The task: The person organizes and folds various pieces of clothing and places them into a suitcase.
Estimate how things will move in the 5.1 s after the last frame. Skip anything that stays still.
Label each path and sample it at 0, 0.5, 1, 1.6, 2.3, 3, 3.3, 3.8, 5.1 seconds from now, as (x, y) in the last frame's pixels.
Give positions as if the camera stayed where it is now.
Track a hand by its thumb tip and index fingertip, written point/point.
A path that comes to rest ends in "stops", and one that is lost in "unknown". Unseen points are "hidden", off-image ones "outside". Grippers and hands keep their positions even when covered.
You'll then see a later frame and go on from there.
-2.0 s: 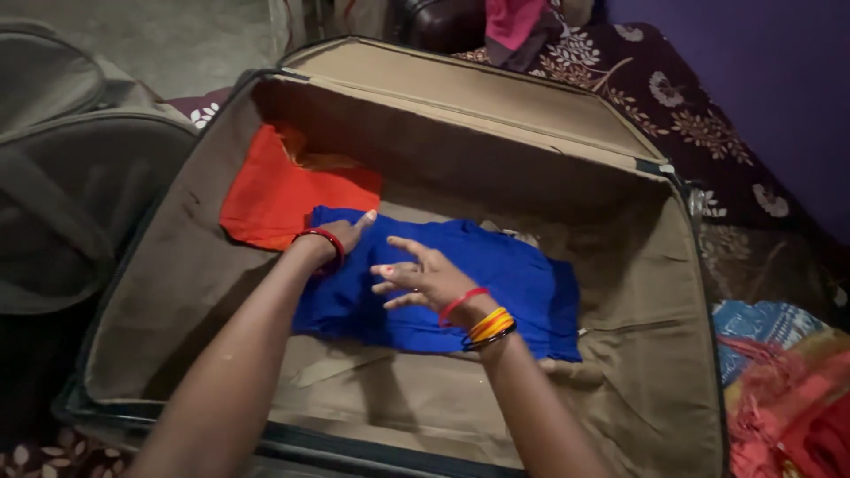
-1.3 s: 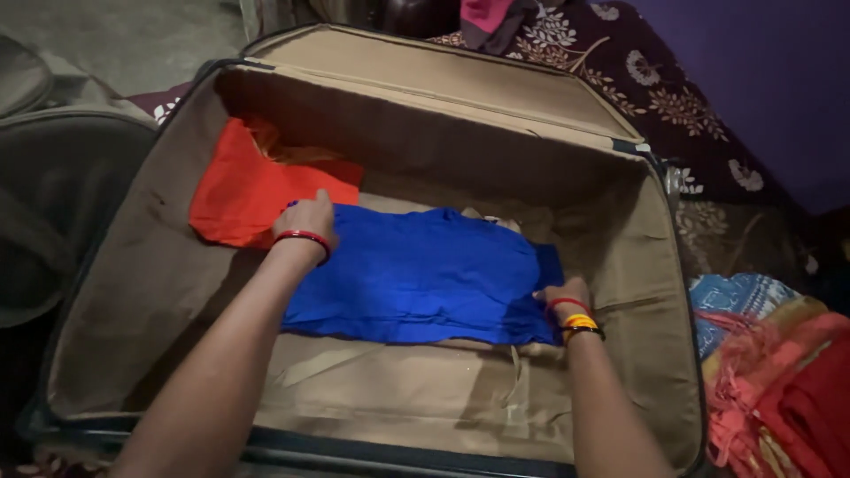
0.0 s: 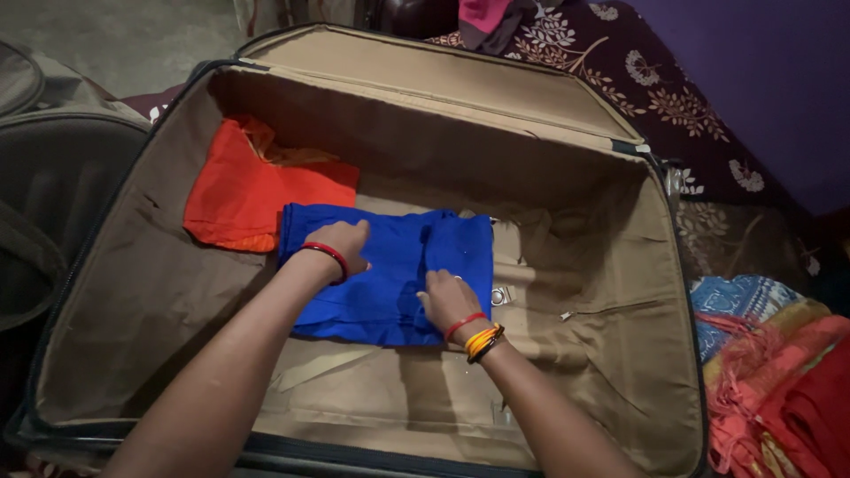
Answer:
blue garment: (388, 275) (384, 275) (381, 272) (435, 278) (396, 280) (376, 277) (377, 276) (378, 276) (406, 235)
left hand: (368, 266)/(358, 235) (376, 282)/(398, 237) (373, 283)/(399, 243) (378, 277)/(393, 231) (404, 231)/(395, 236) (357, 261)/(345, 260) (348, 265)/(338, 253) (366, 269)/(324, 244) (444, 298)/(464, 252)
right hand: (416, 295)/(430, 282) (414, 298)/(417, 289) (460, 277)/(493, 265) (513, 264)/(528, 257) (401, 267)/(404, 253) (409, 298)/(407, 265) (408, 318)/(390, 275) (405, 324)/(389, 275) (467, 245)/(423, 243)

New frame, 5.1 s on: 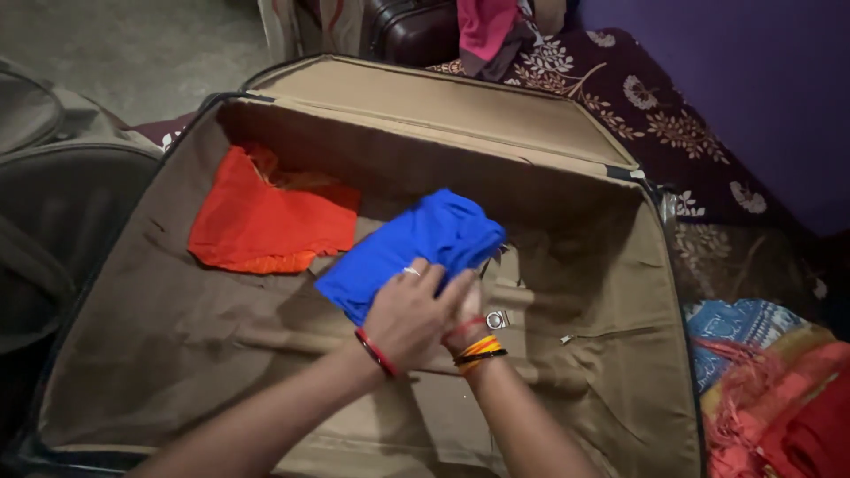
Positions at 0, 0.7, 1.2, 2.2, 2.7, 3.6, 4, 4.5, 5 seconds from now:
blue garment: (409, 252) (425, 247) (445, 263) (422, 275) (450, 267) (476, 273) (449, 260) (449, 283) (479, 268)
left hand: (445, 312)/(463, 268) (486, 379)/(502, 283) (411, 241)/(404, 238) (410, 235)/(433, 208) (518, 452)/(557, 328) (411, 255)/(412, 239) (395, 248)/(395, 233) (394, 236)/(417, 230) (436, 280)/(428, 239)
right hand: (469, 263)/(427, 260) (492, 272)/(469, 248) (516, 241)/(459, 222) (449, 235)/(422, 218) (497, 313)/(520, 282) (571, 222)/(508, 200) (537, 250)/(496, 234) (518, 286)/(503, 271) (654, 293)/(560, 244)

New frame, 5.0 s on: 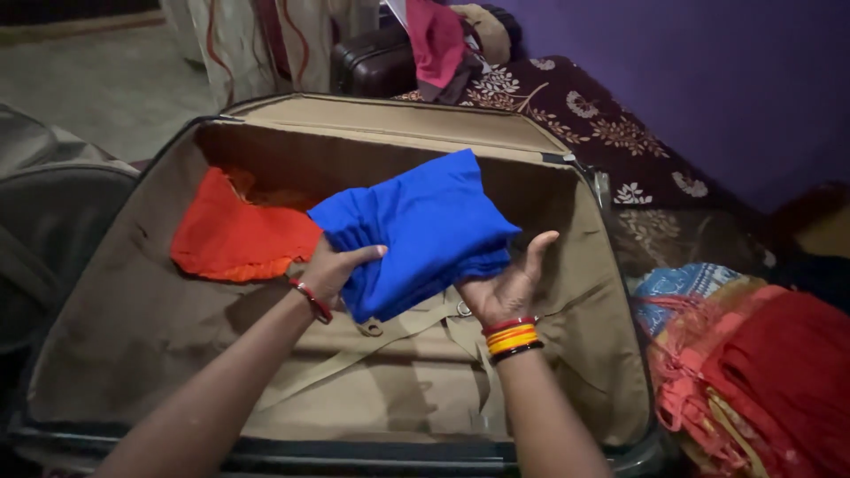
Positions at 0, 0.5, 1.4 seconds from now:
blue garment: (417, 234) (425, 250) (487, 409)
left hand: (383, 250)/(376, 220) (406, 274)/(387, 250) (350, 374)/(471, 322)
right hand: (556, 229)/(481, 205) (468, 253)/(457, 237) (575, 391)/(564, 363)

